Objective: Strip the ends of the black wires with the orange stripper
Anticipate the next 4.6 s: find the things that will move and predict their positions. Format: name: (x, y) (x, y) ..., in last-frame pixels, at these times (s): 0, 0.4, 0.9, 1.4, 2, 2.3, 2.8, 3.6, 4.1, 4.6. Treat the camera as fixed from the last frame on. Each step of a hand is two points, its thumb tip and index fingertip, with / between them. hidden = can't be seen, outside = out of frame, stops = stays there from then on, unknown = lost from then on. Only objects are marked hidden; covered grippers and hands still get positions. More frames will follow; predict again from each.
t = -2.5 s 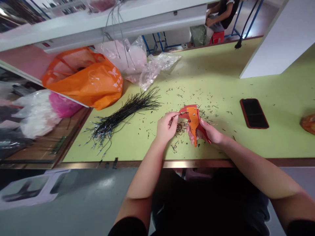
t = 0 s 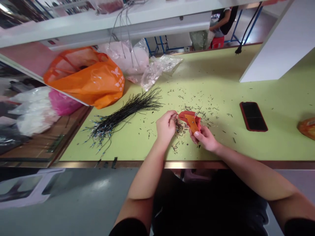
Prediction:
orange and red wire stripper: (192, 123) (217, 109) (199, 115) (201, 116) (204, 115) (204, 116) (203, 115) (195, 119) stops
short black wire: (177, 116) (165, 108) (185, 117) (191, 119) (192, 122) (193, 122) (193, 122) (181, 113) stops
left hand: (171, 115)/(176, 115) (163, 108)/(164, 108) (182, 119)/(185, 118) (187, 123)/(190, 122) (189, 125)/(191, 125) (190, 125)/(191, 126) (189, 125)/(191, 125) (180, 115)/(182, 114) (177, 115)/(180, 114) (177, 115)/(179, 114)
right hand: (193, 132)/(193, 138) (216, 114)/(204, 120) (204, 118)/(186, 125) (203, 119)/(189, 122) (207, 119)/(193, 123) (206, 120)/(195, 128) (204, 118)/(198, 131) (202, 119)/(189, 132) stops

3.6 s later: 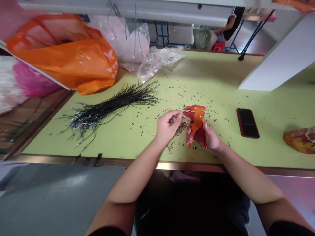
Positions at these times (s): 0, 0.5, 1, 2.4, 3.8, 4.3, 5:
orange and red wire stripper: (197, 121) (197, 122) (197, 122) (233, 119) (202, 119) stops
short black wire: (182, 112) (181, 112) (180, 112) (144, 101) (194, 122) stops
left hand: (182, 114)/(183, 114) (178, 114)/(181, 113) (178, 114)/(180, 114) (149, 99)/(153, 103) (190, 125)/(192, 126) stops
right hand: (205, 121)/(189, 133) (205, 123)/(188, 135) (205, 123)/(188, 134) (223, 127)/(209, 129) (207, 123)/(191, 132) (205, 124)/(192, 129) (203, 123)/(195, 135)

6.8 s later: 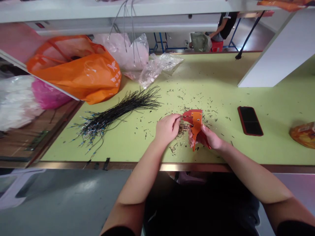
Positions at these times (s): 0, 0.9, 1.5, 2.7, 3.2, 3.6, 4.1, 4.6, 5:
orange and red wire stripper: (196, 125) (196, 124) (194, 124) (196, 119) (197, 119) (199, 120) stops
short black wire: (181, 116) (181, 116) (179, 116) (187, 117) (190, 121) (192, 121) stops
left hand: (178, 118)/(180, 118) (177, 118)/(180, 117) (175, 118)/(179, 118) (184, 120)/(186, 120) (187, 122)/(189, 123) (188, 123)/(190, 124) stops
right hand: (201, 124)/(191, 137) (198, 125)/(191, 138) (194, 128)/(194, 140) (204, 119)/(188, 130) (207, 120)/(190, 133) (206, 123)/(189, 132) (206, 123)/(192, 134) (201, 125)/(193, 134) (198, 126)/(194, 134)

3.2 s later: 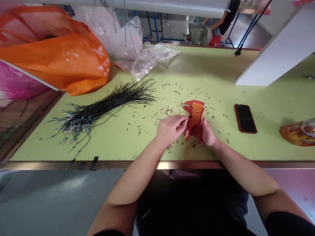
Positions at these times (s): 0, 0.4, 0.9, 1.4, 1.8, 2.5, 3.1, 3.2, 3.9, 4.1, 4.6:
orange and red wire stripper: (195, 116) (197, 117) (199, 117) (199, 117) (199, 117) (208, 111) (204, 106) (200, 104) (209, 102) (218, 100) (210, 104)
short black wire: (188, 117) (190, 118) (191, 119) (191, 119) (190, 120) (185, 117) (184, 123) (183, 123) (175, 112) (176, 112) (173, 110)
left hand: (185, 119)/(187, 120) (186, 120)/(187, 121) (187, 122)/(189, 122) (187, 122)/(190, 122) (187, 122)/(188, 123) (186, 117)/(185, 119) (193, 125)/(189, 129) (192, 124)/(188, 128) (178, 111)/(177, 112) (179, 111)/(177, 113) (177, 110)/(174, 111)
right hand: (206, 117)/(187, 131) (205, 120)/(187, 129) (205, 120)/(190, 132) (199, 122)/(191, 131) (196, 123)/(191, 132) (207, 114)/(192, 120) (197, 122)/(187, 116) (194, 121)/(184, 115) (200, 115)/(198, 114) (208, 112)/(206, 118) (209, 115)/(203, 123)

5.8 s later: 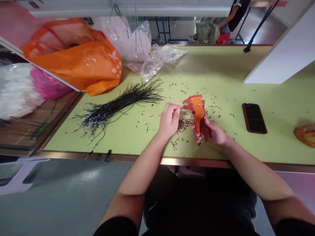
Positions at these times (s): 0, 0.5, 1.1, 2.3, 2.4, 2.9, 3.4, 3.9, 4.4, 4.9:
right hand: (205, 119)/(196, 129) (204, 122)/(195, 131) (200, 121)/(198, 132) (206, 117)/(193, 135) (206, 117)/(190, 132) (207, 115)/(191, 130) (205, 115)/(191, 130) (204, 114)/(193, 131) (206, 118)/(194, 133) (202, 125)/(194, 133)

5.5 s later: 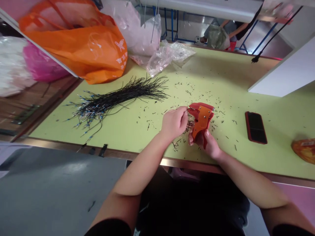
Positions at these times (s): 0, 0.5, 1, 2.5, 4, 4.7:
orange and red wire stripper: (202, 119) (204, 118) (207, 120) (204, 118) (205, 121) (211, 115)
right hand: (207, 129)/(193, 136) (211, 123)/(199, 138) (215, 131)/(200, 141) (197, 129)/(193, 130) (201, 131)/(199, 136) (208, 123)/(199, 125)

